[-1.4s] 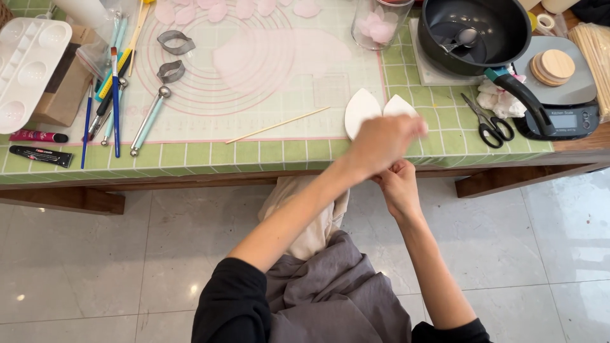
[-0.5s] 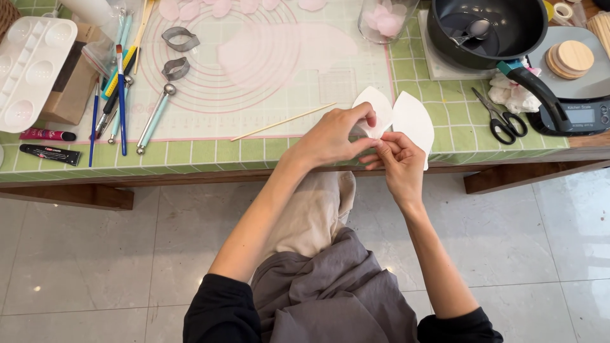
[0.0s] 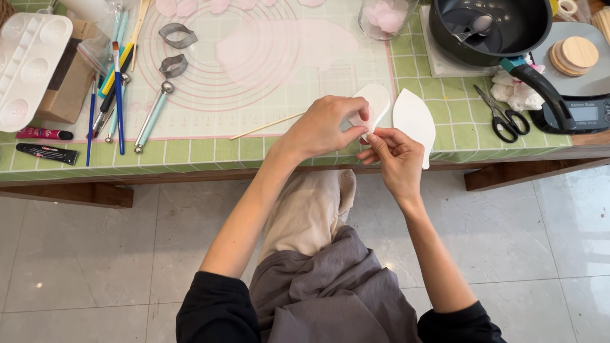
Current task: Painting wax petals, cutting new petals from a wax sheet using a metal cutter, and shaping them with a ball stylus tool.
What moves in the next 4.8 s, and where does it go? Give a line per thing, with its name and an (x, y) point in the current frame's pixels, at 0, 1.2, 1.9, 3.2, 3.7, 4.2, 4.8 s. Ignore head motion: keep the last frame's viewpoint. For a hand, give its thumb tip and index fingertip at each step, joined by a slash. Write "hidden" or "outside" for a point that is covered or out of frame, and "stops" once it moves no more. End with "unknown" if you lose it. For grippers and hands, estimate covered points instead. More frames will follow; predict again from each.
pale pink wax petal: (366, 136) (393, 208) (384, 228) (398, 220) (400, 230) stops
teal ball stylus tool: (152, 117) (152, 117) (159, 98) (393, 227) (392, 231) (376, 236) (376, 223)
left hand: (361, 133)/(361, 123) (394, 233)/(400, 221) (152, 111)/(145, 110) (398, 233)/(391, 213) (400, 235)/(390, 220) (377, 240)/(365, 237) (369, 226)/(361, 233)
right hand: (372, 137)/(368, 133) (434, 186)/(382, 162) (432, 196)/(387, 172) (458, 200)/(403, 164) (459, 208)/(408, 169) (451, 191)/(388, 170) (451, 189)/(399, 177)

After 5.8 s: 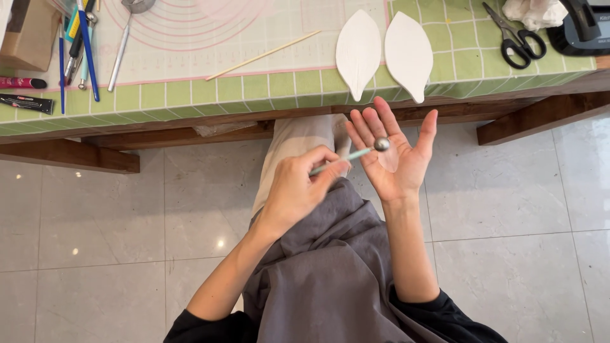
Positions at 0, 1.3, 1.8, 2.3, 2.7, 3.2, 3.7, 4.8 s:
pale pink wax petal: (388, 158) (391, 155) (389, 154) (390, 158) (393, 158) (391, 155) (398, 151) (381, 143)
teal ball stylus tool: (343, 160) (362, 187) (369, 176) (365, 168) (351, 156) (357, 168) (292, 57) (304, 47)
left hand: (347, 166)/(340, 168) (354, 192)/(355, 187) (364, 183)/(363, 178) (362, 176)/(358, 174) (348, 163)/(348, 164) (355, 172)/(349, 170) (300, 57)/(292, 56) (378, 129)/(377, 126)
right hand: (439, 113)/(376, 100) (446, 115)/(381, 100) (445, 116)/(378, 100) (446, 115)/(375, 102) (454, 113)/(379, 96) (456, 118)/(393, 92) (453, 115)/(401, 84) (434, 117)/(383, 90)

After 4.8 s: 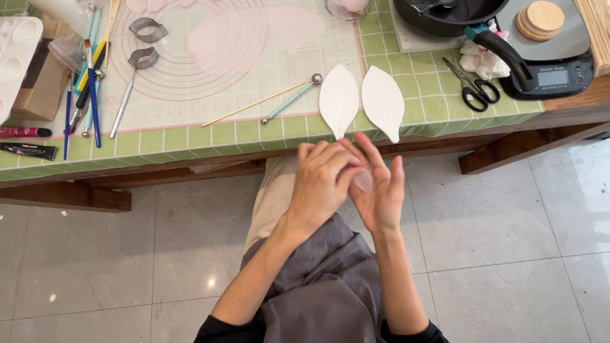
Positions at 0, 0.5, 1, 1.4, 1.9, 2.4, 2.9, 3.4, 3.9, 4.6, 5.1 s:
pale pink wax petal: (363, 180) (348, 166) (341, 169) (337, 176) (337, 175) (337, 170) (336, 165) (340, 161) (346, 159) outside outside
left hand: (359, 168)/(358, 166) (331, 170)/(335, 157) (327, 164)/(334, 155) (329, 176)/(335, 164) (327, 172)/(332, 164) (325, 164)/(330, 160) (319, 155)/(327, 143) (324, 153)/(329, 138) (332, 157)/(334, 146) outside outside
right hand: (408, 157)/(363, 132) (350, 173)/(338, 172) (346, 173)/(334, 179) (343, 177)/(329, 182) (341, 177)/(328, 181) (341, 175)/(330, 173) (345, 172)/(333, 166) (348, 168)/(339, 160) (346, 173)/(342, 161) (393, 120)/(381, 120) (387, 53)/(384, 50)

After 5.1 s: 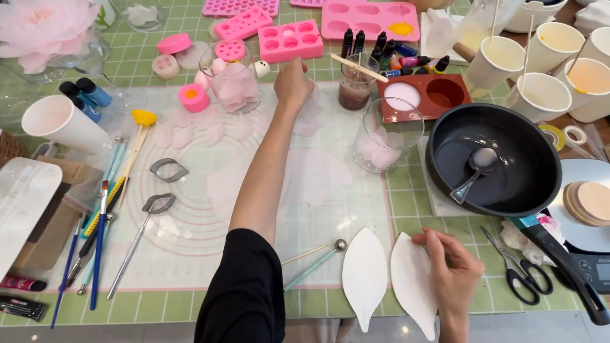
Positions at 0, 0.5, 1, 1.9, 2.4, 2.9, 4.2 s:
thin pink wax sheet: (291, 173) (291, 173) (291, 173) (291, 173) (291, 173) (295, 183) (268, 179)
left hand: (303, 82)/(302, 70) (285, 97)/(286, 89) (268, 216)/(271, 210) (291, 241)/(290, 231) (287, 237)/(293, 224) (293, 243)/(289, 225) (277, 164)/(275, 157)
right hand: (431, 235)/(427, 227) (432, 234)/(428, 228) (434, 246)/(428, 240) stops

